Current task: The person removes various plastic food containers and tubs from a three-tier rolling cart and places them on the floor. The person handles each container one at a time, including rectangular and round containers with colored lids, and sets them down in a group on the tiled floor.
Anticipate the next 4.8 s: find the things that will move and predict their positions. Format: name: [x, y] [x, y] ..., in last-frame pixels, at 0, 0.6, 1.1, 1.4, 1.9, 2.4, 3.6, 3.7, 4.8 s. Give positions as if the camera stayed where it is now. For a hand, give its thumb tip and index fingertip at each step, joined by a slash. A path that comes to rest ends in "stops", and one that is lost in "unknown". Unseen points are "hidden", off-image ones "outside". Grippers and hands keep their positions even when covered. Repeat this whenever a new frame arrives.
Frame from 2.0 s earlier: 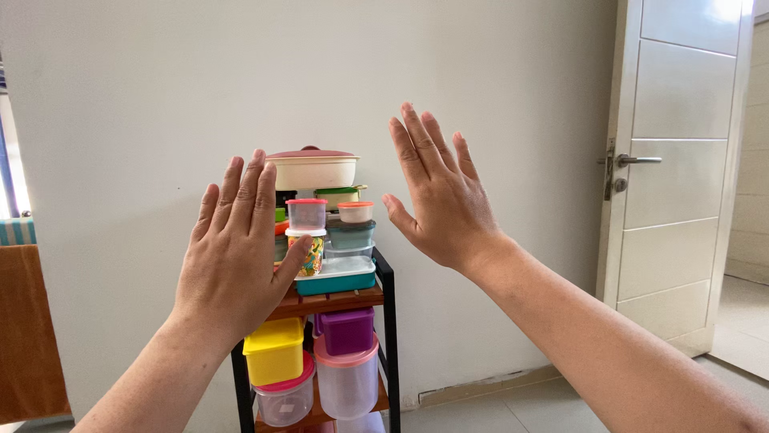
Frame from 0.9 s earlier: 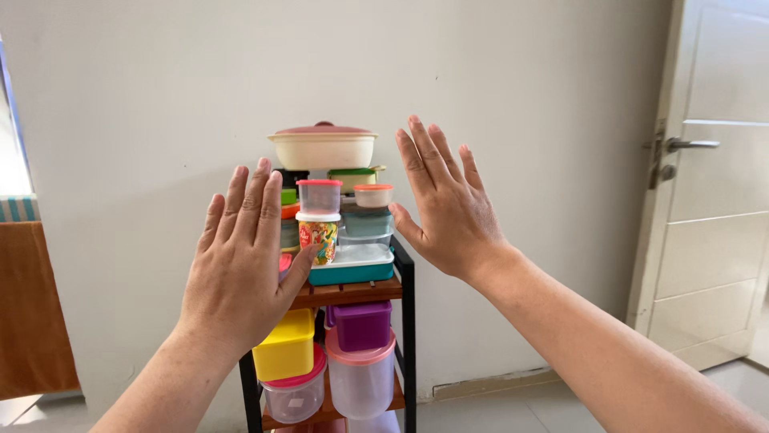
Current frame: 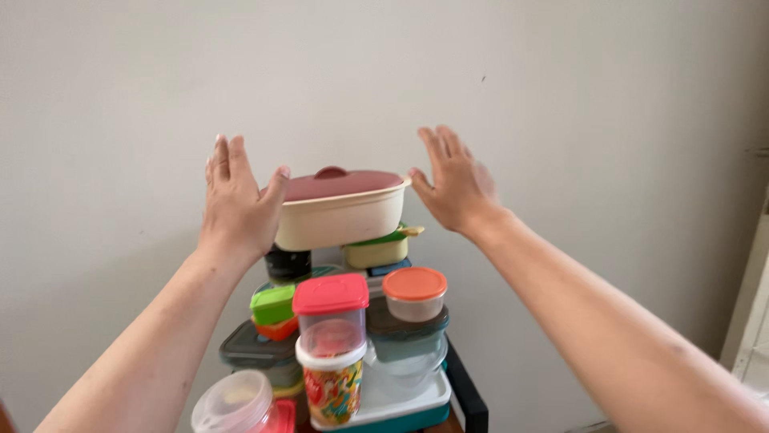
cream oval dish with mauve lid: [338, 208] [335, 215] [287, 178] [96, 214] outside outside outside outside hidden
left hand: [282, 175]/[231, 143] [274, 190]/[247, 198] [221, 169]/[193, 155] outside outside outside outside outside [266, 328]/[241, 304]
right hand: [412, 175]/[425, 132] [396, 186]/[395, 183] [365, 165]/[364, 154] [224, 186]/[231, 182] outside outside outside outside [350, 332]/[356, 299]

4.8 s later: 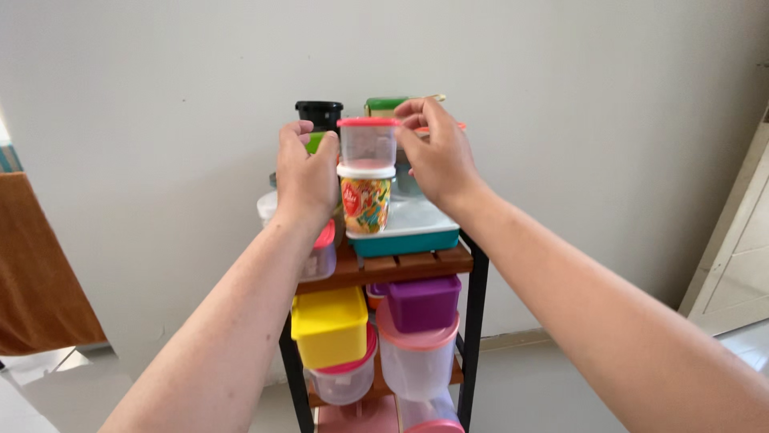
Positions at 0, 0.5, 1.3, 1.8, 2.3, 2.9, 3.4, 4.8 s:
clear square container with red lid: [368, 142] [368, 142] [390, 137] [519, 184] [611, 404] outside outside outside
left hand: [331, 135]/[307, 125] [352, 150]/[346, 171] [375, 134]/[358, 148] [491, 190]/[471, 194] [586, 415]/[572, 403] outside outside [298, 178]/[276, 162]
right hand: [397, 130]/[400, 113] [390, 139]/[397, 145] [403, 132]/[406, 124] [544, 187]/[563, 154] [637, 430]/[641, 401] outside outside [359, 183]/[354, 167]

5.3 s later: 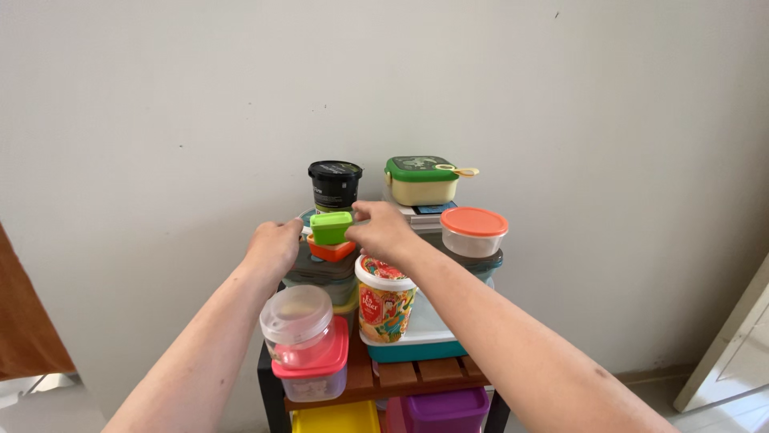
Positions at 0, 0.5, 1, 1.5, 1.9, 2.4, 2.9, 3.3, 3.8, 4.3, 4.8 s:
small lime green square container: [330, 227] [330, 213] [525, 197] outside outside outside outside stops
left hand: [298, 220]/[298, 242] [305, 211]/[312, 223] [538, 210]/[505, 203] outside outside outside outside outside [317, 287]/[308, 257] [301, 235]/[301, 241] [311, 243]/[313, 253]
right hand: [349, 233]/[349, 214] [359, 223]/[346, 201] [568, 207]/[582, 175] outside outside outside outside outside [425, 306]/[414, 281] [366, 231]/[367, 213] [341, 267]/[342, 242]

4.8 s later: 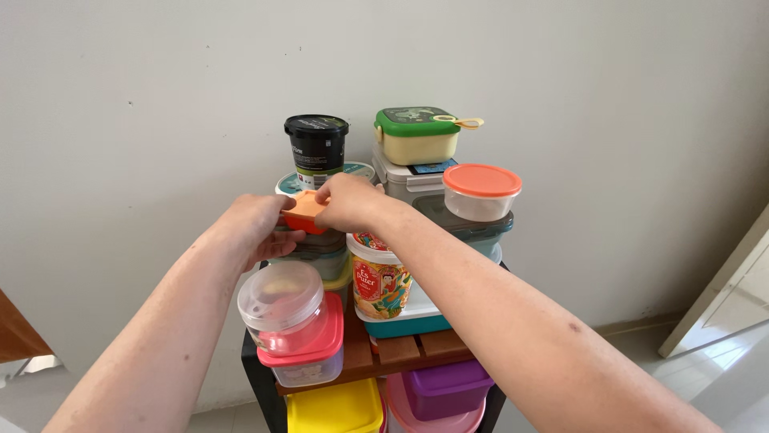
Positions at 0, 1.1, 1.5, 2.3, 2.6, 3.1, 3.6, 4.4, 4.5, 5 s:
small orange square container: [305, 212] outside outside outside outside stops
round clear container with orange lid: [481, 191] [481, 191] [481, 191] [481, 191] [481, 191] [481, 191] [481, 191] [481, 191] [481, 191] [502, 191]
left hand: [287, 202]/[291, 213] [693, 426]/[664, 400] outside outside outside outside outside [367, 145]/[366, 160] [412, 140]/[408, 155] [444, 174]/[444, 181]
right hand: [322, 226]/[321, 201] outside/[754, 410] outside outside outside outside outside [503, 111]/[491, 95] [524, 128]/[517, 111] [524, 181]/[518, 195]

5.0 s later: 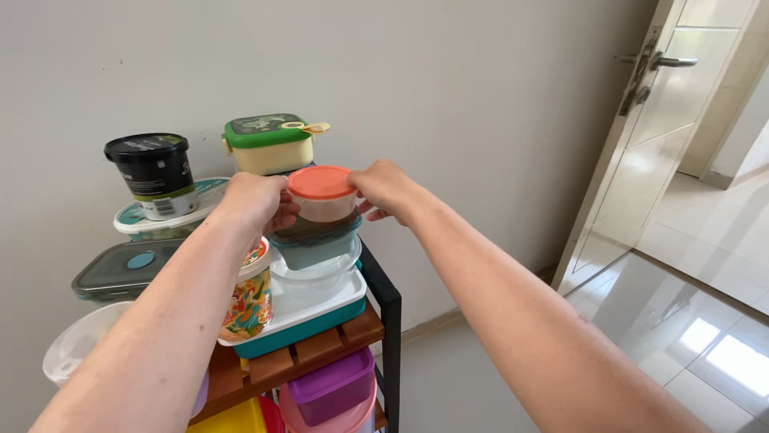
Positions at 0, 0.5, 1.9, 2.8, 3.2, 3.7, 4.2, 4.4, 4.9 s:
round clear container with orange lid: [322, 192] [453, 178] outside stops
black ice cream tub: [154, 174] [154, 174] [154, 174] [154, 174] [154, 174] [154, 174] [153, 173] [149, 176] [151, 117]
left hand: [284, 183]/[289, 189] [418, 169]/[401, 157] outside [470, 375]/[460, 353] [233, 216]/[230, 192] [68, 184]/[61, 189] [129, 163]/[102, 167] [134, 157]/[129, 158] [125, 106]/[111, 113]
right hand: [349, 181]/[352, 192] [475, 160]/[467, 169] outside [490, 351]/[482, 333] [326, 245]/[320, 227] [164, 195]/[185, 161] [178, 191]/[186, 125] [184, 189]/[180, 142] [200, 114]/[217, 91]

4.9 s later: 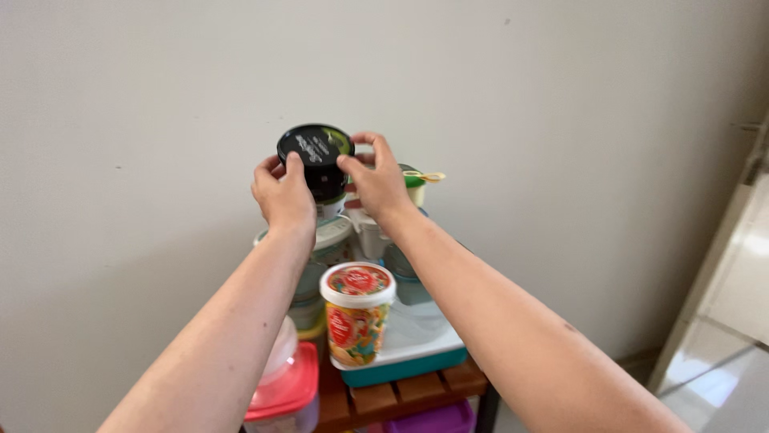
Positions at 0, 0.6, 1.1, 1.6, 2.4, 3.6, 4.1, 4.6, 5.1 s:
black ice cream tub: [317, 164] [717, 377] outside outside outside stops
colorful ice cream tub with red label: [357, 315] [357, 315] [357, 315] [357, 315] [357, 315] [359, 328] [618, 353] outside outside
left hand: [293, 155]/[279, 160] [639, 341]/[604, 316] outside outside outside [341, 279]/[324, 280] [591, 351]/[551, 313] outside outside
right hand: [343, 162]/[353, 146] [710, 350]/[702, 327] outside outside outside [387, 290]/[384, 286] [679, 373]/[655, 344] outside outside

